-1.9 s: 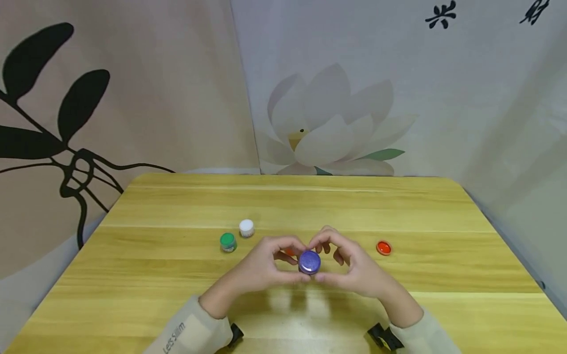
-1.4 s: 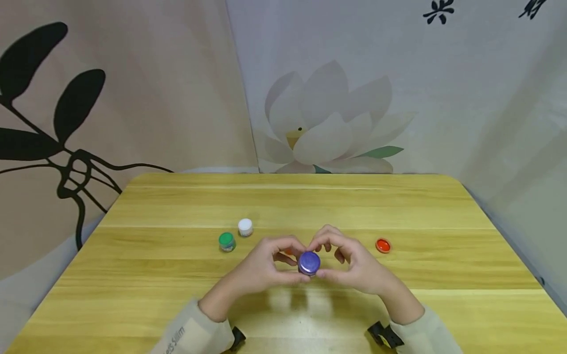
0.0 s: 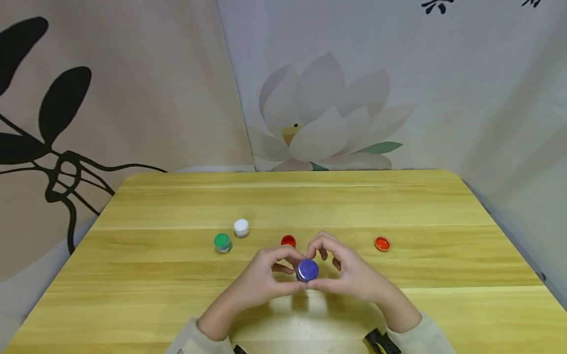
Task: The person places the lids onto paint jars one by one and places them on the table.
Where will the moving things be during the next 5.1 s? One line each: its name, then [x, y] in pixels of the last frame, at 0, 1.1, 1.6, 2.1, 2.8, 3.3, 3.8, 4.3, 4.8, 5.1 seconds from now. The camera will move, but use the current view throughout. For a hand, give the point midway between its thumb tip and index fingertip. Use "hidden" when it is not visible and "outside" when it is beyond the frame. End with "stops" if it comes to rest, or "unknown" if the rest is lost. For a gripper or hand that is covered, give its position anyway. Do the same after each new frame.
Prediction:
purple paint jar with lid: [307, 270] [300, 264] [304, 268] [306, 270] [305, 273] [305, 271] [302, 267] [292, 266] [258, 259] [239, 258]
left hand: [304, 275] [299, 269] [299, 273] [301, 274] [301, 278] [302, 275] [300, 270] [292, 270] [256, 263] [239, 261]
right hand: [302, 272] [299, 265] [298, 268] [299, 269] [299, 273] [296, 273] [294, 267] [302, 263] [335, 241] [355, 231]

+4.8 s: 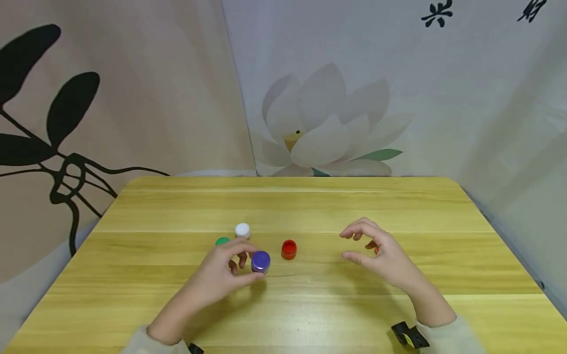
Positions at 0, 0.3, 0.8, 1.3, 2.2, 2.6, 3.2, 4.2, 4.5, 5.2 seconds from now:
purple paint jar with lid: [260, 263] [241, 261] [237, 264] [241, 266] stops
red paint jar: [289, 250] [289, 250] [289, 250] [289, 250] [289, 250] [289, 250] [289, 250] [288, 251] [289, 256] [299, 268]
red jar lid: [377, 250] [377, 250] [377, 250] [377, 250] [382, 252] [381, 253] [374, 253] [359, 256] [356, 259] [339, 266]
left hand: [258, 266] [241, 265] [234, 268] [237, 271] [237, 264] [252, 253] [279, 248] [284, 252] [285, 259] [296, 273]
right hand: [336, 245] [356, 236] [373, 231] [376, 238] [372, 254] [372, 256] [365, 255] [349, 258] [344, 260] [327, 268]

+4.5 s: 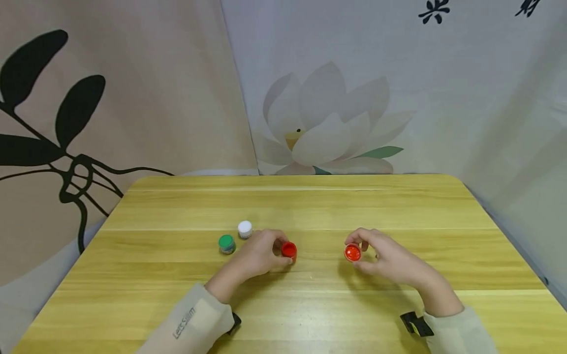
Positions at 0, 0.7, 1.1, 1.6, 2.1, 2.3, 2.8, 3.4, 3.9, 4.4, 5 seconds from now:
red paint jar: [289, 252] [299, 262] [302, 268] [303, 265] [306, 267] [306, 267] [306, 270] stops
red jar lid: [353, 253] [336, 258] [328, 262] [324, 258] [316, 260] [315, 258] [310, 265] stops
left hand: [286, 256] [296, 269] [300, 273] [303, 269] [305, 270] [305, 271] [306, 271] stops
right hand: [344, 257] [327, 263] [318, 264] [313, 262] [306, 262] [305, 263] [300, 269] [301, 275] [300, 273] [301, 274] [303, 270]

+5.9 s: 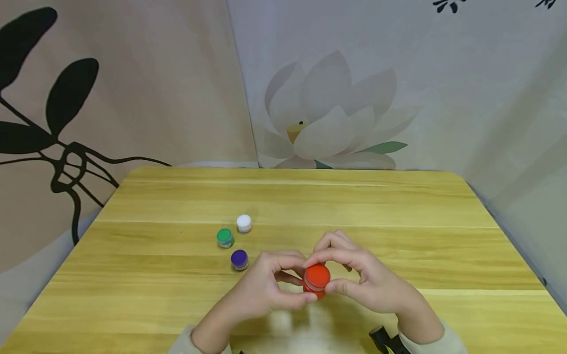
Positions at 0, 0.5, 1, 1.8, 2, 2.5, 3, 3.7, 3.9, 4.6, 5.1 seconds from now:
red paint jar: [315, 287] [313, 275] stops
red jar lid: [317, 276] [315, 267] [316, 265] [314, 260] [315, 264] stops
left hand: [313, 286] [312, 275] stops
right hand: [308, 278] [306, 273] [302, 273] [301, 264] [302, 263] [302, 265] [302, 268] [306, 268] [304, 266] [305, 268] [310, 262]

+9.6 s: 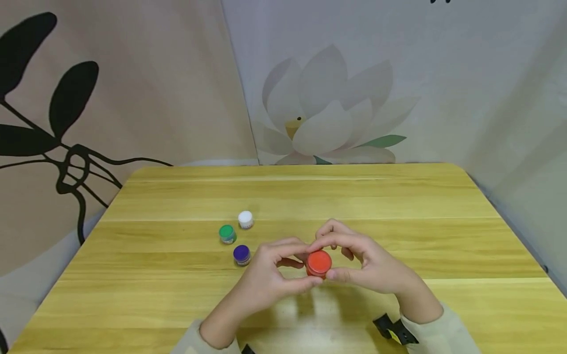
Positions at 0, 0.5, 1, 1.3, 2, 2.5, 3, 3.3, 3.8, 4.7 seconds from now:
red paint jar: [317, 267] [316, 263] [317, 269] [315, 267] [311, 259] [308, 255] [298, 255] [284, 244] [268, 233] [265, 237]
red jar lid: [319, 262] [319, 258] [319, 264] [318, 262] [313, 254] [308, 251] [300, 250] [285, 240] [269, 229] [266, 233]
left hand: [317, 267] [315, 263] [317, 269] [316, 264] [310, 256] [305, 252] [296, 254] [281, 244] [266, 234] [263, 239]
right hand: [310, 264] [311, 264] [311, 265] [309, 264] [301, 259] [297, 254] [298, 251] [315, 245] [348, 243] [413, 215]

